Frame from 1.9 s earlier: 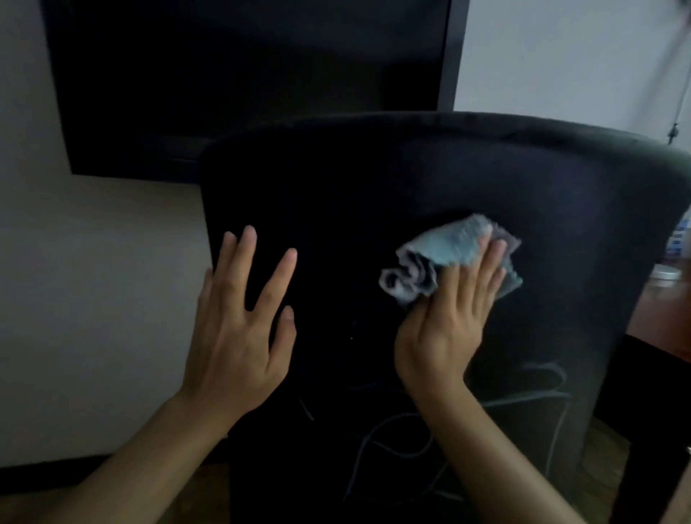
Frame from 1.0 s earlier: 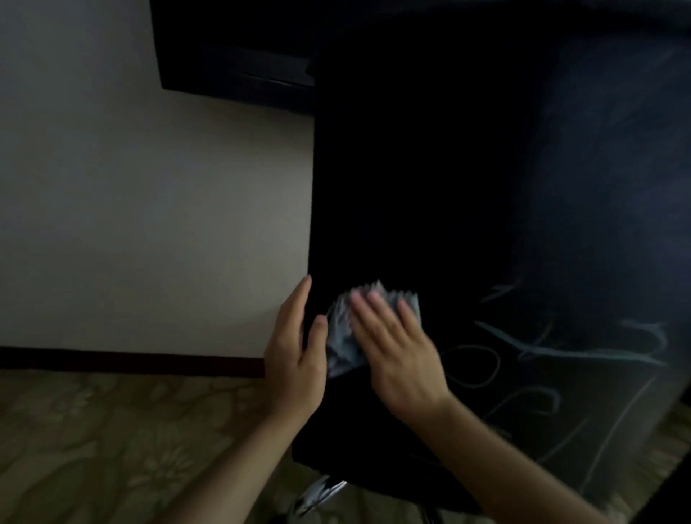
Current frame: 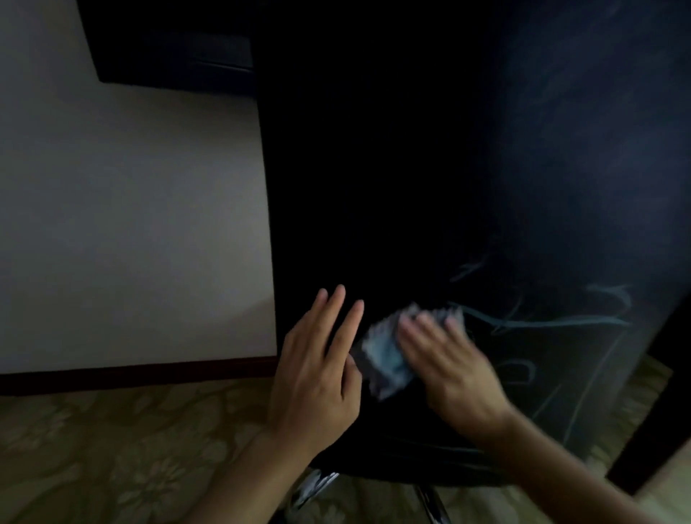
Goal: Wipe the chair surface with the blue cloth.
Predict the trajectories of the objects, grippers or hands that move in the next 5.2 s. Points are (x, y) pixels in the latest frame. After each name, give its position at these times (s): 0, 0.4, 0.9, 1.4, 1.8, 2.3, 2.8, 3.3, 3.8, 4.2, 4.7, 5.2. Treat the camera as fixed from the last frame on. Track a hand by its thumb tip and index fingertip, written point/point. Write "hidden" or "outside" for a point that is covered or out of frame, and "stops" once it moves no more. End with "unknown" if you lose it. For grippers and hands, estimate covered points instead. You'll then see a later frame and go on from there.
blue cloth: (406, 346) (427, 338) (523, 304) (596, 306) (636, 244) (637, 291) (621, 327) (565, 335) (551, 349) (578, 381) (568, 422) (508, 406)
left hand: (350, 352)/(356, 300) (403, 336)/(397, 286) (459, 332)/(477, 280) (501, 329)/(539, 282) (543, 328)/(583, 284) (538, 333)/(570, 299) (539, 348)/(566, 339) (499, 360)/(515, 354) (503, 353)/(511, 351) (499, 353)/(507, 348) (498, 351)/(502, 352) (479, 363)/(491, 360)
right hand: (420, 357)/(402, 320) (419, 368)/(418, 329) (516, 323)/(525, 289) (580, 322)/(604, 301) (630, 264)/(677, 250) (632, 306)/(669, 299) (619, 336)/(645, 329) (563, 346)/(603, 334) (534, 372)/(576, 355) (580, 390)/(604, 391) (568, 426)/(580, 429) (496, 417)/(530, 408)

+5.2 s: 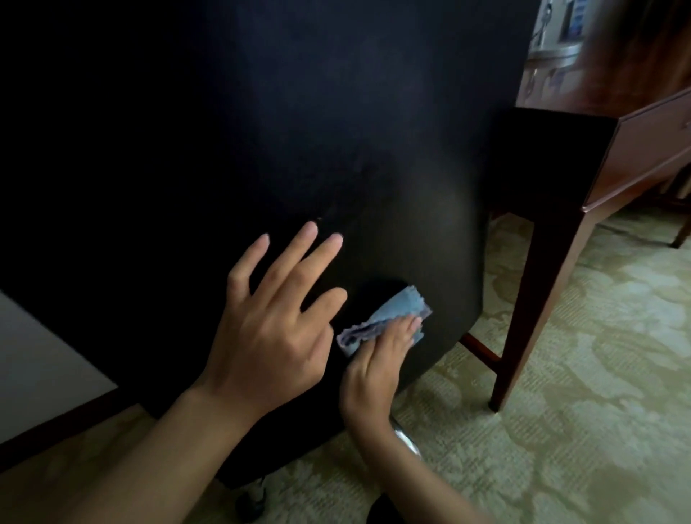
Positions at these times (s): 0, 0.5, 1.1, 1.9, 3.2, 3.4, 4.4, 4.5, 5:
blue cloth: (387, 319) (277, 247) (199, 262) (235, 437) (296, 409) (380, 355) (456, 209) (431, 162) (144, 102)
left hand: (315, 299)/(332, 288) (203, 388)/(218, 335) (149, 374)/(124, 334) (137, 430)/(165, 419) (187, 434)/(185, 426) (186, 438)/(188, 428) (273, 301)/(298, 267) (240, 273)/(265, 232) (10, 204)/outside
right hand: (376, 336)/(408, 311) (270, 267)/(278, 207) (200, 280)/(183, 227) (250, 462)/(204, 440) (299, 401)/(337, 380) (384, 358)/(416, 345) (456, 202)/(495, 184) (421, 156)/(470, 121) (87, 159)/(22, 64)

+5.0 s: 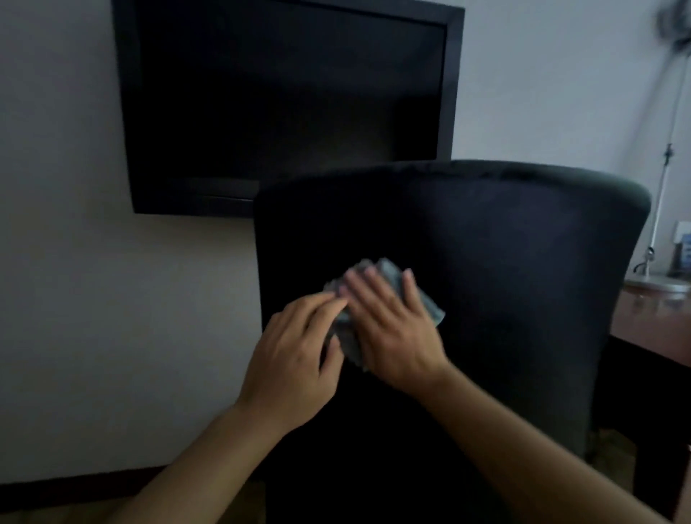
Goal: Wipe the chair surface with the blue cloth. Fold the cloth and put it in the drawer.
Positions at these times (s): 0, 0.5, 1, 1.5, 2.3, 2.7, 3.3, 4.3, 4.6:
blue cloth: (383, 303) (581, 265) (585, 184) (307, 183) outside hidden outside outside outside
left hand: (334, 338)/(340, 301) (483, 319)/(493, 287) (500, 228)/(510, 216) (232, 125)/(253, 153) outside unknown
right hand: (349, 319)/(346, 281) (579, 279)/(604, 245) (589, 193)/(591, 164) (267, 186)/(269, 187) outside unknown

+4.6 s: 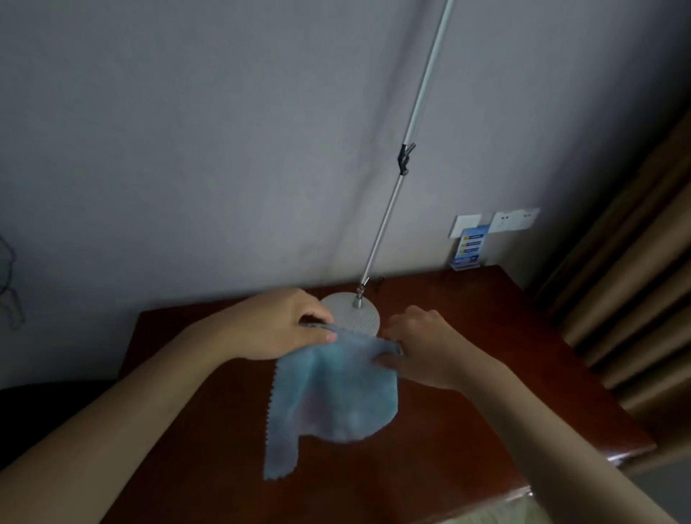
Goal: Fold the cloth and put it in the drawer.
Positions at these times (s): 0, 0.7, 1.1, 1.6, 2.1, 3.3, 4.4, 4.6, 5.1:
blue cloth: (333, 391) (320, 348) (333, 339) (341, 365) (319, 361) (317, 392) (329, 446) stops
left hand: (337, 333)/(328, 335) (318, 328)/(314, 317) (330, 338)/(333, 336) (340, 363)/(324, 367) (294, 375)/(276, 380) (273, 330)/(276, 331) (306, 435)/(306, 439) (304, 417)/(303, 422) (317, 444)/(304, 452)
right hand: (370, 355)/(386, 352) (323, 341)/(316, 327) (342, 351)/(326, 319) (350, 336)/(343, 340) (334, 325)/(329, 332) (331, 317)/(328, 323) (361, 433)/(347, 433) (354, 414)/(347, 410) (351, 441)/(354, 445)

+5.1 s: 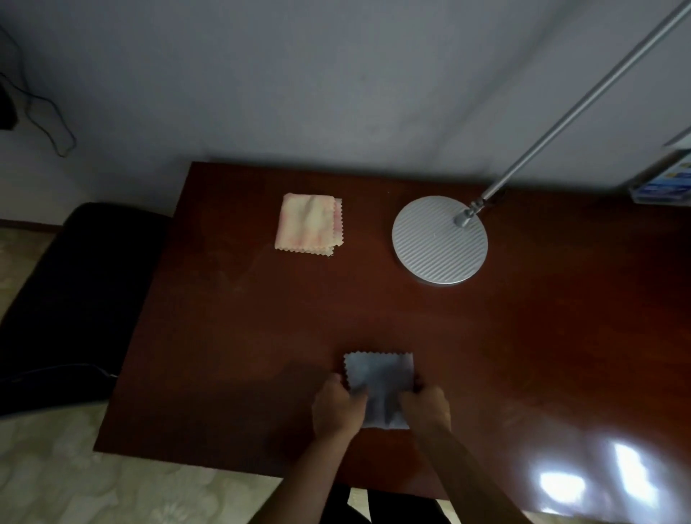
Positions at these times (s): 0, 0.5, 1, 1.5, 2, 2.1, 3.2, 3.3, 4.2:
blue cloth: (380, 387) (327, 267) (314, 222) (315, 285) (244, 468) (220, 508) outside outside (184, 506)
pink and yellow cloth: (309, 224) (309, 224) (282, 214) (288, 284) (214, 492) outside outside outside (142, 502)
wooden desk drawer: hidden hidden hidden hidden (311, 465) (311, 465) outside outside outside
left hand: (365, 384)/(349, 381) (308, 258)/(306, 253) (285, 227)/(275, 220) (299, 283)/(302, 278) (228, 468)/(229, 454) (202, 513)/(203, 495) outside outside outside/(175, 513)
right hand: (405, 395)/(407, 397) (344, 265)/(344, 259) (338, 232)/(344, 227) (339, 308)/(338, 307) (324, 489)/(316, 497) (311, 522)/(304, 523) outside outside outside

